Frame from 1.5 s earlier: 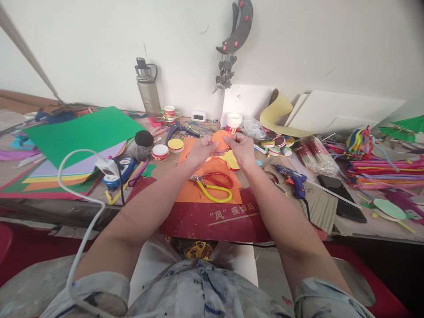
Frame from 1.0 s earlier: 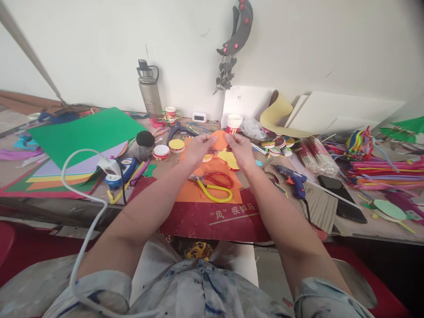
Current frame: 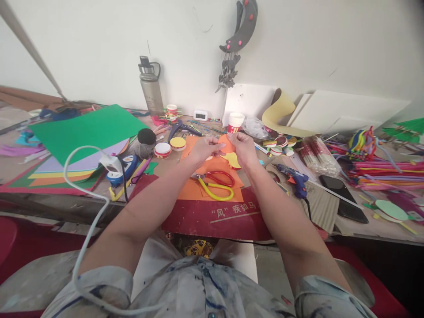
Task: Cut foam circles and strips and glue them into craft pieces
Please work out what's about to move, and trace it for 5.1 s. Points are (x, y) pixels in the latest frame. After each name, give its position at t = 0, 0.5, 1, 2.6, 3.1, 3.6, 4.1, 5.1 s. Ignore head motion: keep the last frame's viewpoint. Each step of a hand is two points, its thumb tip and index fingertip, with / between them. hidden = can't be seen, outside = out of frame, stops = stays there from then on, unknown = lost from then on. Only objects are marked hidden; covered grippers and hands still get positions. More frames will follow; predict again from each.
orange foam circle: (224, 143) (222, 139) (233, 135) (228, 137) (229, 137) (240, 131) (236, 133) (218, 140)
white paper cup rim ring: (209, 157) (209, 157) (209, 157) (209, 157) (209, 157) (209, 157) (209, 157) (220, 140)
orange foam offcut with hole: hidden hidden (205, 146) (205, 142) (203, 142) (216, 263) hidden hidden
left hand: (232, 145)/(221, 146) (226, 139)/(216, 142) (205, 139)/(202, 140) (205, 145)/(203, 136) (198, 144)/(201, 144) (194, 214)/(232, 208) (208, 155)/(206, 142) (223, 153)/(221, 133)
right hand: (224, 130)/(228, 141) (218, 134)/(226, 143) (230, 132)/(234, 137) (223, 136)/(229, 141) (224, 135)/(230, 140) (237, 128)/(241, 133) (233, 133)/(236, 136) (219, 140)/(226, 141)

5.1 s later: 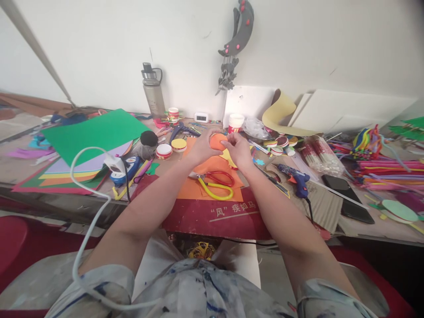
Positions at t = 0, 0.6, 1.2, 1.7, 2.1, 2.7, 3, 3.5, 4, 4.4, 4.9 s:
orange foam circle: (218, 141) (220, 142) (220, 142) (221, 143) (217, 137) (216, 135) (215, 139) (194, 130) (207, 136) (218, 144) hidden
white paper cup rim ring: (216, 140) (219, 139) (220, 145) (220, 148) (216, 138) (215, 136) (215, 140) (194, 131) (207, 137) (215, 144) (215, 143)
red cup section with yellow foam top: (233, 163) (233, 163) (233, 163) (233, 163) (233, 163) (233, 163) (233, 163) (233, 163) (235, 164) (226, 141) (219, 147)
left hand: (223, 153)/(221, 134) (222, 144)/(223, 135) (221, 144)/(221, 138) (221, 137)/(220, 138) (212, 129)/(214, 133) (206, 123)/(222, 126) (206, 127)/(224, 130) (181, 119)/(201, 121) (201, 126)/(213, 130) (214, 130)/(223, 138) (216, 132)/(226, 134)
right hand: (219, 141)/(225, 142) (221, 138)/(228, 143) (221, 140)/(228, 143) (221, 139)/(229, 141) (218, 140)/(228, 130) (210, 146)/(216, 131) (208, 150)/(215, 132) (240, 131)/(243, 131) (236, 169)/(233, 158) (223, 144)/(226, 128) (217, 151)/(218, 131)

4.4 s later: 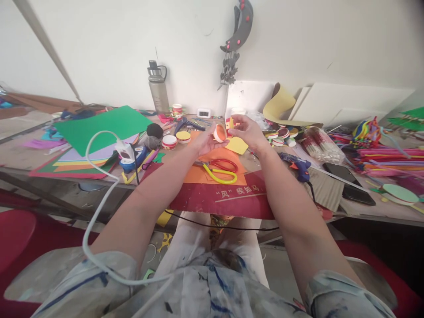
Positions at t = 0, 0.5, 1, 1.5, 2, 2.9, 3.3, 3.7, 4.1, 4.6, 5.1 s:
white paper cup rim ring: (219, 133) (219, 132) (216, 129) (215, 119) (218, 124) (215, 122) (221, 120) (221, 120) (221, 119) (221, 122) (220, 123)
red cup section with yellow foam top: (229, 124) (224, 130) (220, 130) (217, 124) (221, 127) (216, 127) (220, 126) (220, 126) (221, 126) (223, 129) (223, 130)
left hand: (217, 120)/(226, 128) (218, 121)/(228, 123) (218, 118)/(224, 121) (223, 127)/(222, 119) (229, 129)/(225, 123) (220, 130)/(220, 115) (225, 125)/(223, 120) (224, 123)/(222, 121) (222, 117)/(222, 121) (221, 116)/(228, 121) (221, 117)/(227, 119)
right hand: (226, 133)/(228, 119) (220, 141)/(221, 121) (218, 139)/(217, 119) (219, 135)/(225, 119) (222, 139)/(223, 119) (218, 133)/(222, 118) (224, 126)/(226, 125) (224, 126)/(226, 125) (225, 125)/(227, 128) (222, 129)/(227, 123) (226, 133)/(224, 119)

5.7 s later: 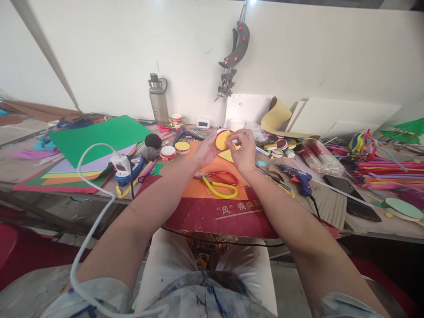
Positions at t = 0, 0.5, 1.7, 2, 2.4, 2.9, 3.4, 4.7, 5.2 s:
orange foam circle: hidden hidden (213, 139) (213, 140) (213, 139) hidden hidden hidden (214, 155)
white paper cup rim ring: (221, 133) (221, 133) (213, 139) (213, 140) (213, 139) (219, 134) (222, 133) (219, 136) (214, 156)
red cup section with yellow foam top: (224, 140) (224, 141) (237, 134) (237, 135) (236, 135) (223, 142) (226, 140) (224, 138) (232, 136)
left hand: (218, 130)/(227, 131) (217, 130)/(224, 129) (219, 132)/(218, 133) (222, 133)/(219, 134) (222, 136)/(219, 135) (216, 125)/(225, 132) (227, 134)/(229, 133) (218, 126)/(228, 130) (216, 143)/(215, 147)
right hand: (227, 143)/(229, 140) (224, 141)/(227, 133) (238, 133)/(243, 129) (237, 134)/(242, 129) (235, 134)/(242, 129) (223, 140)/(224, 133) (226, 137)/(231, 132) (218, 149)/(223, 128) (237, 132)/(231, 134)

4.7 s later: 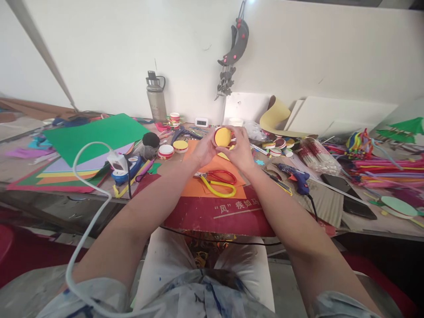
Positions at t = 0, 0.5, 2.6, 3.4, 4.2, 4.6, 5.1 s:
white paper cup rim ring: (217, 135) (213, 155) (207, 157) stops
red cup section with yellow foam top: (223, 137) (230, 135) (189, 106) (211, 121) (200, 121) (202, 124) (196, 126)
scissors with red and yellow handles: (216, 183) (216, 183) (229, 139) (230, 140) (227, 140) stops
left hand: (216, 125)/(226, 129) (214, 141)/(214, 146) (169, 91)/(187, 87) (197, 105)/(215, 107) (189, 97)/(209, 114) (194, 99)/(213, 116) (191, 100)/(207, 124)
right hand: (216, 148)/(222, 127) (235, 131)/(229, 133) (220, 150)/(220, 128) (228, 145)/(228, 132) (228, 146)/(227, 136) (227, 145)/(227, 136) (228, 146)/(226, 140)

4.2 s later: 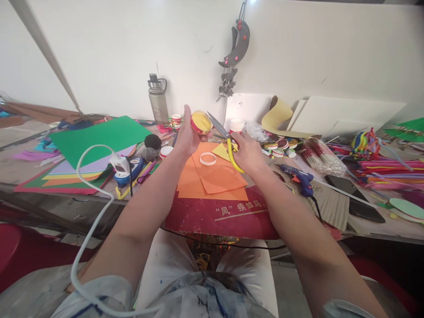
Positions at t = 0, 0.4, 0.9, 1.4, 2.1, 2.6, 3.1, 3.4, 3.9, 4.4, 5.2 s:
red cup section with yellow foam top: (201, 123) (203, 126) (197, 128) (199, 131) (196, 138) (195, 140) (195, 145) (193, 149) (196, 154) (195, 151) (213, 139)
scissors with red and yellow handles: (229, 141) (228, 142) (228, 142) (228, 143) (226, 145) (227, 146) (227, 147) (226, 148) (226, 150) (230, 148) (230, 161)
left hand: (189, 99)/(209, 115) (195, 101)/(214, 117) (192, 102)/(208, 126) (196, 104)/(212, 129) (195, 108)/(210, 136) (198, 112)/(207, 142) (201, 119)/(204, 150) (204, 127)/(203, 157) (207, 132)/(204, 162) (204, 128)/(204, 160) (214, 132)/(214, 138)
right hand: (229, 147)/(228, 137) (228, 147)/(228, 137) (229, 148)/(228, 141) (230, 148)/(227, 143) (230, 149)/(226, 143) (231, 149)/(227, 146) (230, 150)/(226, 144) (230, 150)/(225, 144) (231, 151)/(223, 145) (232, 149)/(225, 145) (232, 158)/(232, 155)

